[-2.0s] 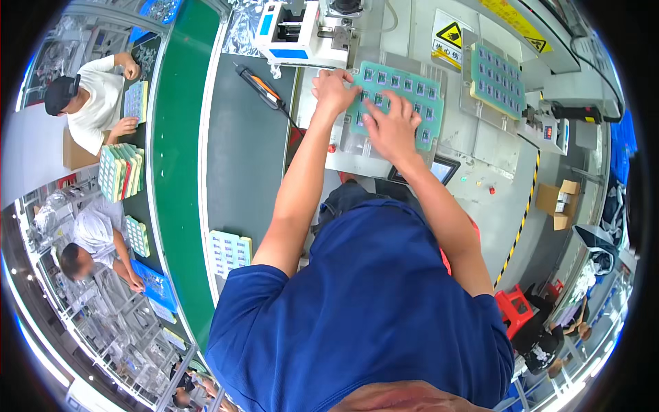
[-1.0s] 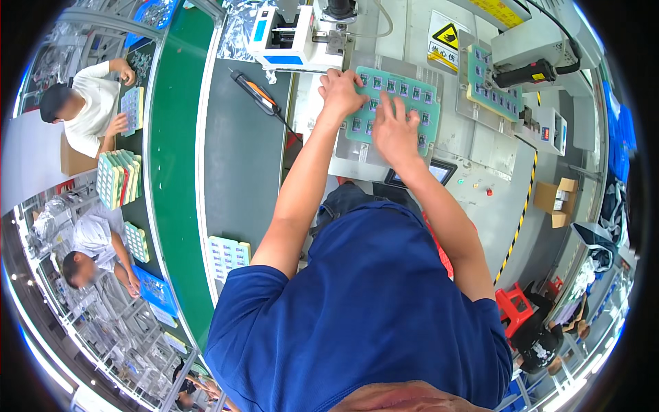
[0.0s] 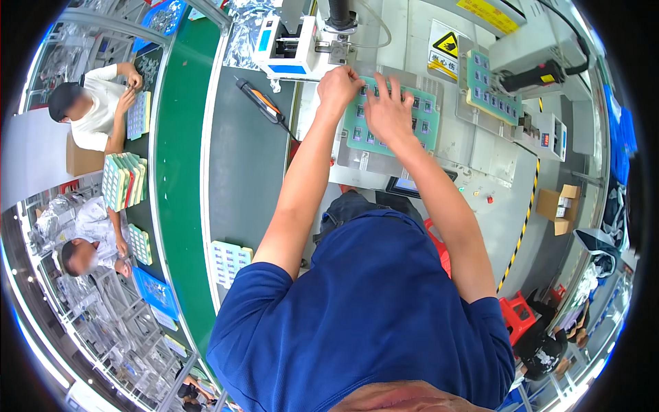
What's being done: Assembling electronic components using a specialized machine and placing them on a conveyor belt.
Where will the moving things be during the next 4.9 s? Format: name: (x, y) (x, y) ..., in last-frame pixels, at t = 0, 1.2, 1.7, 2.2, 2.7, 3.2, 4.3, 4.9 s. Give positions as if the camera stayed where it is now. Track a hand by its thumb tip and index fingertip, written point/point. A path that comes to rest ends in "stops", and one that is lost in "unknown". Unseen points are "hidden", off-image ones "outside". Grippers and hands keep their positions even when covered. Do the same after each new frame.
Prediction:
left hand: (362, 83)/(353, 81) (314, 163)/(310, 164) (293, 186)/(290, 187) (336, 231)/(332, 231) (341, 264)/(340, 266) (327, 282)/(327, 280) (358, 368)/(358, 366) (349, 364)/(349, 360)
right hand: (369, 107)/(374, 92) (374, 172)/(373, 176) (370, 168)/(371, 171) (374, 149)/(372, 158) (367, 165)/(364, 168) (331, 192)/(335, 192) (291, 344)/(294, 341) (300, 360)/(302, 356)

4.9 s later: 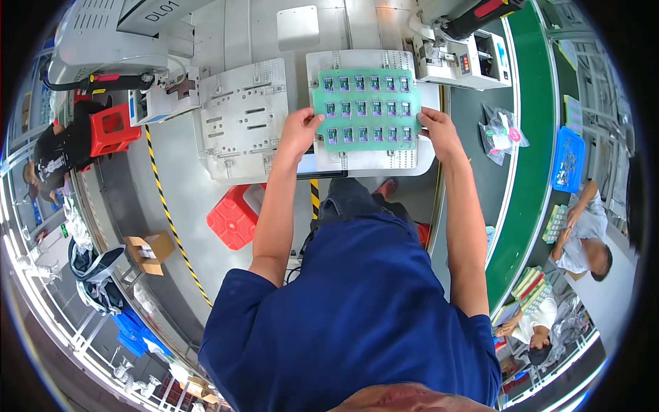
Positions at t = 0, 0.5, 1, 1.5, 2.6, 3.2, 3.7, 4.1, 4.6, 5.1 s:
green component tray: (368, 109) (410, 126) (503, 215) (509, 229) (522, 221) stops
green component tray: (489, 239) (489, 239) (489, 239) (489, 239) (459, 240) (462, 229) (454, 221) (439, 203) (371, 103) (367, 100)
left hand: (322, 117)/(322, 114) (356, 120)/(355, 114) (494, 182)/(492, 177) (514, 205)/(512, 199) (436, 230)/(441, 230) (432, 226)/(431, 223) (430, 215)/(430, 210) (405, 194)/(402, 186) (329, 100)/(326, 99) (325, 99)/(322, 100)
right hand: (418, 114)/(412, 110) (449, 140)/(442, 133) (493, 232)/(492, 227) (496, 246)/(495, 243) (448, 258)/(447, 252) (482, 224)/(485, 217) (472, 219)/(469, 214) (466, 205)/(462, 197) (424, 103)/(417, 98) (418, 99)/(412, 95)

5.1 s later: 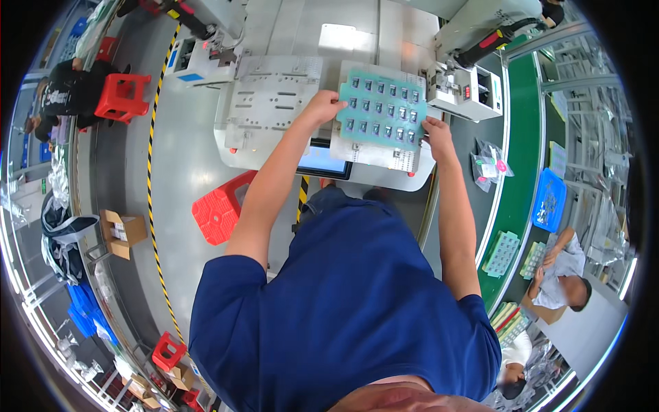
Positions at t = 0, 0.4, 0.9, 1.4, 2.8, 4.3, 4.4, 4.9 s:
left hand: (346, 103)/(342, 105) (343, 108)/(341, 110) (344, 108)/(341, 106) (356, 89)/(353, 78) (368, 88)/(356, 68) (388, 98)/(385, 76) (387, 100)/(384, 78) (384, 103)/(385, 94)
right hand: (423, 120)/(418, 117) (421, 123)/(416, 121) (426, 127)/(425, 122) (385, 104)/(378, 91) (378, 111)/(374, 97) (401, 116)/(398, 102) (399, 117)/(398, 104) (397, 107)/(395, 97)

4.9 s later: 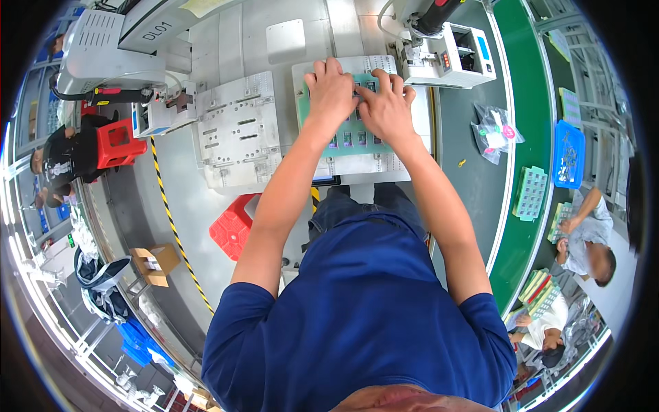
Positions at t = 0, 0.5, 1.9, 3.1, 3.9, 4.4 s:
left hand: (352, 100)/(350, 90) (345, 83)/(345, 81) (365, 91)/(370, 87) (377, 82)/(369, 71) (379, 110)/(380, 106) (376, 101)/(377, 96)
right hand: (365, 102)/(362, 90) (365, 105)/(359, 93) (395, 110)/(391, 96) (395, 111)/(390, 94) (397, 126)/(391, 113) (398, 139)/(393, 119)

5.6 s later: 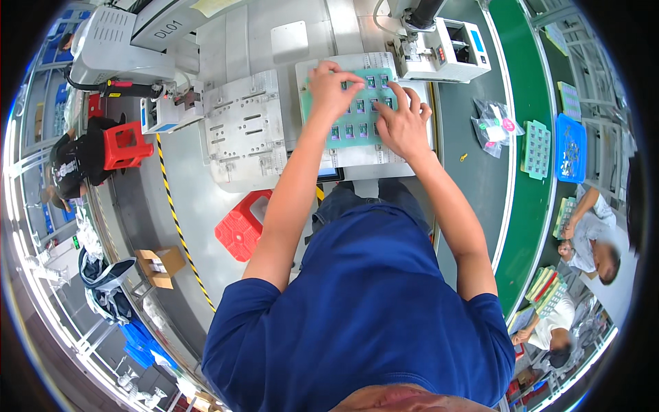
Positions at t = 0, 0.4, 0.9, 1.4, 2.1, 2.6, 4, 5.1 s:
left hand: (360, 92)/(357, 85) (354, 106)/(352, 98) (351, 96)/(347, 90) (343, 109)/(342, 100) (334, 94)/(329, 87) (330, 102)/(328, 96) (322, 148)/(317, 135) (316, 128)/(313, 125)
right hand: (383, 120)/(381, 108) (380, 122)/(372, 108) (376, 128)/(367, 113) (370, 121)/(364, 108) (361, 127)/(352, 110) (351, 130)/(343, 116) (343, 152)/(330, 138) (341, 156)/(330, 140)

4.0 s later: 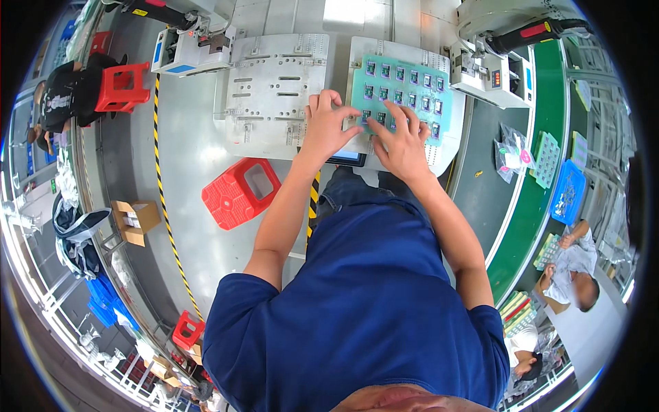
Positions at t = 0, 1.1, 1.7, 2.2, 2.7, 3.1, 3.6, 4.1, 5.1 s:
left hand: (358, 131)/(357, 117) (355, 108)/(354, 105) (359, 113)/(358, 109) (360, 115)/(358, 112) (358, 119)/(356, 115) (360, 117)/(360, 112) (359, 108)/(358, 103) (359, 107)/(358, 103) (373, 132)/(375, 117)
right hand: (381, 141)/(373, 123) (377, 144)/(372, 125) (374, 132)/(371, 121) (368, 132)/(370, 119) (369, 132)/(371, 121) (368, 127)/(371, 122) (370, 129)/(372, 121) (375, 147)/(373, 128) (388, 147)/(387, 130)

